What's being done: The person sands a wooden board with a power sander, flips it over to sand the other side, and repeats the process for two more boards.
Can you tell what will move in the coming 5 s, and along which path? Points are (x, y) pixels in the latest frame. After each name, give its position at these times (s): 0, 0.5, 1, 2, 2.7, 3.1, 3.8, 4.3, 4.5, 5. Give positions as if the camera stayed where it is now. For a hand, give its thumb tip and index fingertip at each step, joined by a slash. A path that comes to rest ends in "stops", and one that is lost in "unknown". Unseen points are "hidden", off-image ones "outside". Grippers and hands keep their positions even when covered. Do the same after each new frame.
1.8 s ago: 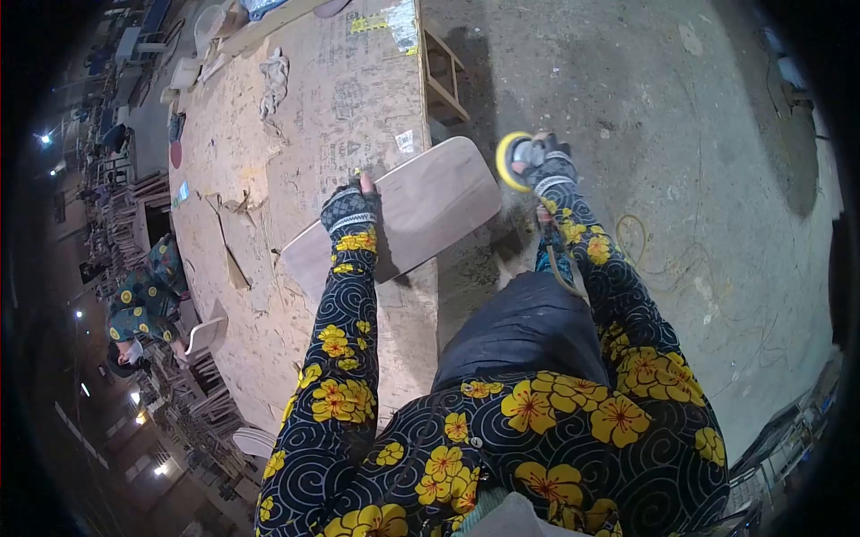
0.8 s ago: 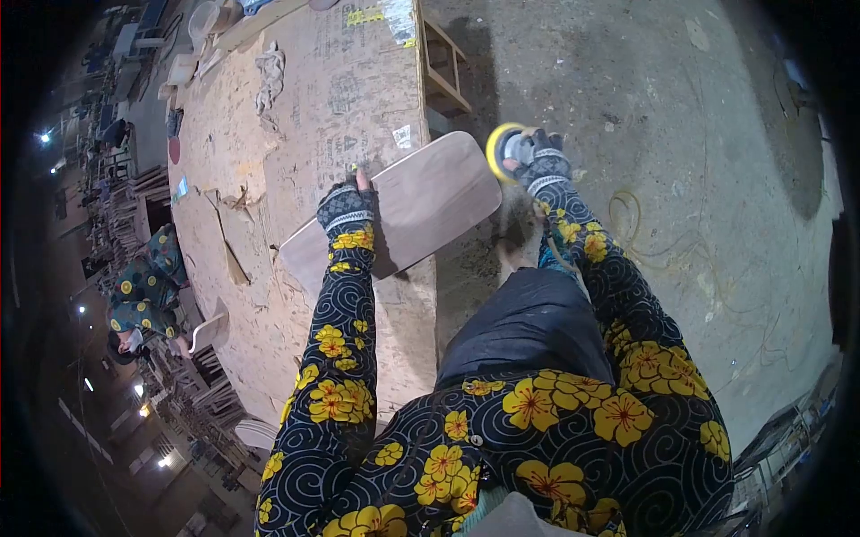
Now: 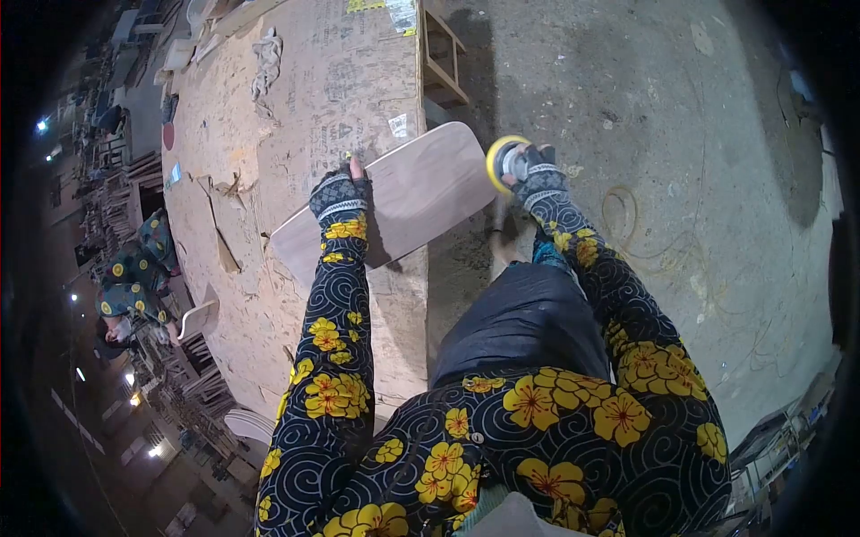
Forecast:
yellow-pad power sander: (511, 164) (441, 192) (397, 197) (391, 186) (383, 193) (394, 220) (399, 219) (411, 217) (391, 232) (591, 211)
curved wooden board: (391, 203) (370, 215) (366, 219) (356, 225) (356, 226) (359, 224) (359, 224) (362, 221) (382, 211) (372, 195)
left hand: (356, 159)/(349, 178) (334, 168)/(330, 179) (297, 209)/(295, 207) (299, 209)/(296, 208) (293, 211)/(294, 210) (295, 210)/(296, 208) (293, 211)/(295, 210) (295, 209)/(298, 212) (300, 215)/(297, 205) (317, 177)/(308, 185)
right hand: (503, 186)/(514, 152) (442, 208)/(442, 172) (401, 214)/(395, 177) (393, 200)/(391, 159) (384, 208)/(382, 169) (403, 238)/(394, 204) (418, 236)/(393, 212) (418, 229)/(407, 211) (419, 220)/(412, 211) (586, 200)/(590, 192)

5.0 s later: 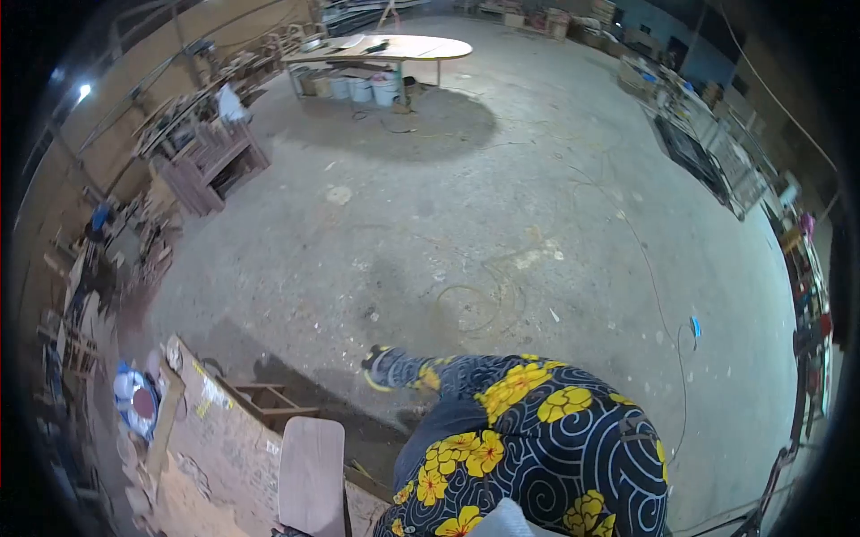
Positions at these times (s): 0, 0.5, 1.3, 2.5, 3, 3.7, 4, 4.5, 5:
yellow-pad power sander: (379, 369) (419, 353) (296, 475) hidden hidden outside (273, 532) outside outside
curved wooden board: (312, 494) (300, 489) outside outside outside outside outside outside outside
left hand: (274, 507)/(278, 517) (270, 487)/(270, 500) outside (422, 524)/outside (443, 516)/(457, 531) (405, 535)/outside outside outside outside
right hand: (368, 371)/(366, 365) (412, 353)/(414, 339) (305, 479)/(275, 462) (514, 530)/outside (505, 521)/outside outside (277, 536)/outside outside outside

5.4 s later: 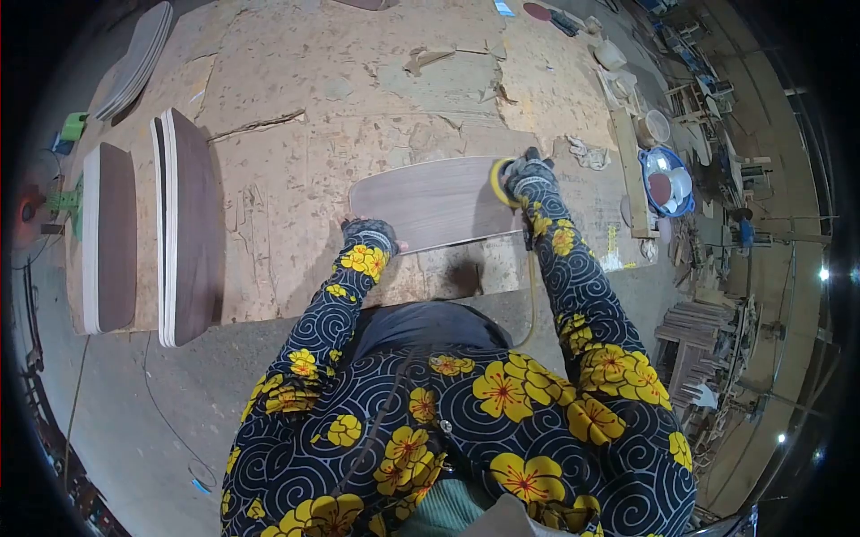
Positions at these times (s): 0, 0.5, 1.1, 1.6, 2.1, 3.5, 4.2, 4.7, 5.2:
yellow-pad power sander: (509, 181) (503, 180) (475, 185) (430, 189) (497, 186) (508, 189) (521, 178) (521, 163) (521, 196)
curved wooden board: (438, 203) (439, 204) (443, 205) (448, 204) (441, 204) (463, 194) (473, 197) (466, 193) (479, 191)
left hand: (400, 243)/(379, 232) (403, 246)/(381, 229) (402, 249)/(380, 232) (399, 248)/(369, 225) (327, 307)/(308, 302) (415, 257)/(382, 221) (420, 262)/(383, 218) (418, 260)/(382, 219) (415, 226)/(381, 215)
right hand: (508, 174)/(523, 160) (501, 175)/(506, 165) (477, 183)/(484, 175) (431, 193)/(428, 178) (492, 187)/(512, 164) (503, 193)/(517, 173) (520, 181)/(533, 160) (521, 164)/(527, 144) (519, 204)/(525, 175)

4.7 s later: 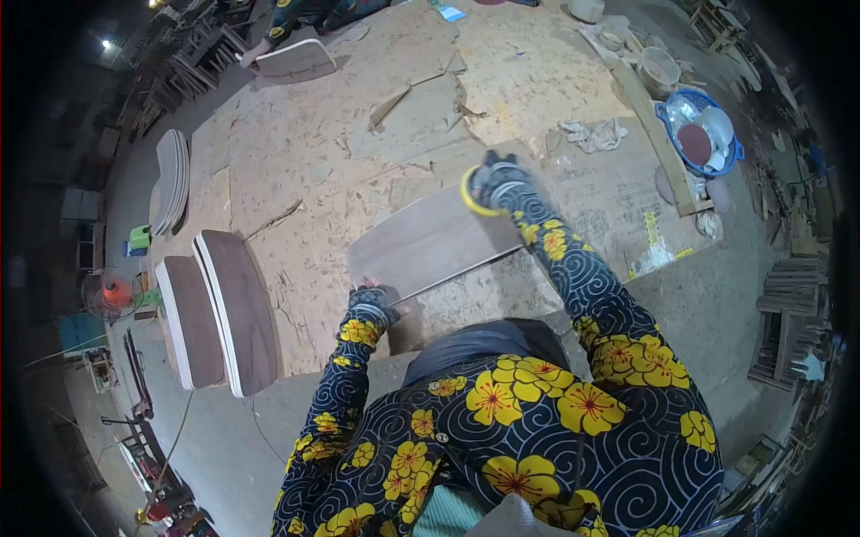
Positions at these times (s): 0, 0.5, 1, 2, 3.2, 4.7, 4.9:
yellow-pad power sander: (484, 188) (488, 226) (567, 257) (481, 242) (435, 230) (417, 251) (378, 277)
curved wooden board: (437, 239) (452, 232) (454, 229) (424, 265) (418, 269) stops
left hand: (408, 313)/(376, 281) (398, 283)/(373, 278) (462, 201)/(429, 184) (402, 310)/(376, 293) (393, 323)/(370, 288) stops
right hand: (480, 192)/(487, 164) (486, 237)/(489, 201) (561, 264)/(581, 239) (480, 245)/(488, 213) (433, 239)/(433, 208) (417, 254)/(419, 227) (379, 284)/(376, 256)

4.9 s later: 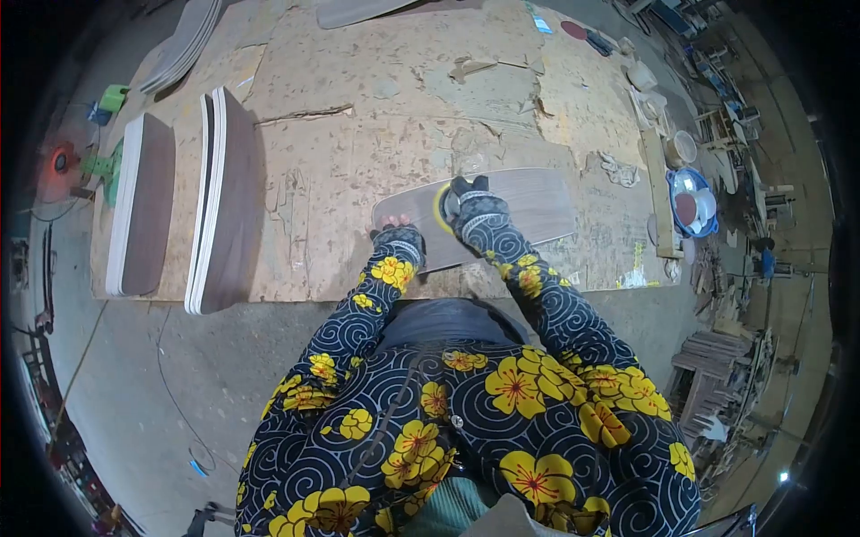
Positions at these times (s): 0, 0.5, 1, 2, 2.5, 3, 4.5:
yellow-pad power sander: (456, 205) (529, 195) (551, 216) (558, 188) (557, 190) (546, 203) (569, 244)
left hand: (429, 265)/(400, 219) (425, 266)/(400, 219) (426, 266)/(397, 215) (434, 263)/(397, 218) (442, 262)/(402, 218) (443, 254)/(410, 228) (399, 229)/(377, 231)
right hand: (455, 212)/(461, 184) (526, 193)/(539, 185) (551, 216)/(571, 204) (558, 184)/(556, 177) (558, 189)/(562, 173) (542, 204)/(551, 181) (569, 253)/(583, 230)

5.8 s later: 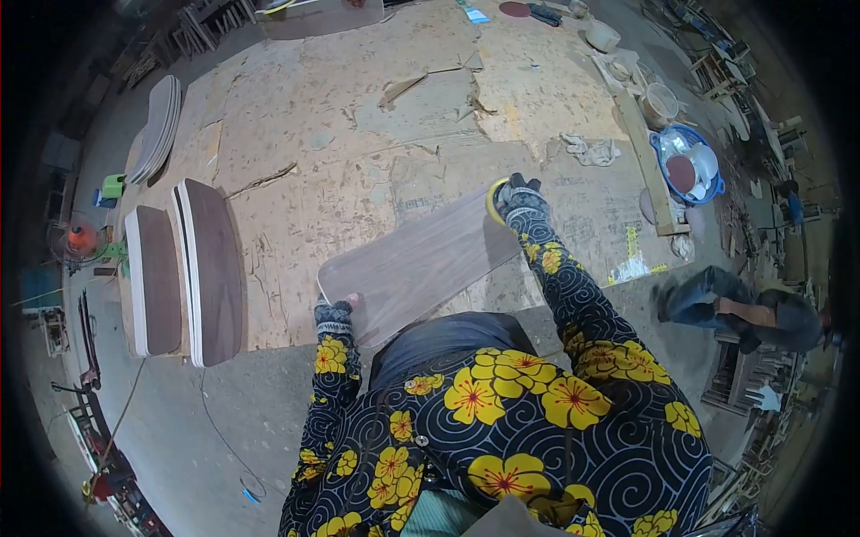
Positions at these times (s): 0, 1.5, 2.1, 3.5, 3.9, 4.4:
yellow-pad power sander: (507, 200) (458, 222) (434, 225) (421, 253) (427, 248) (442, 239)
right hand: (501, 202)/(513, 183) (450, 228)/(465, 200) (430, 231)/(447, 202) (414, 261)/(433, 231) (421, 255)/(436, 229) (435, 246)/(449, 222)

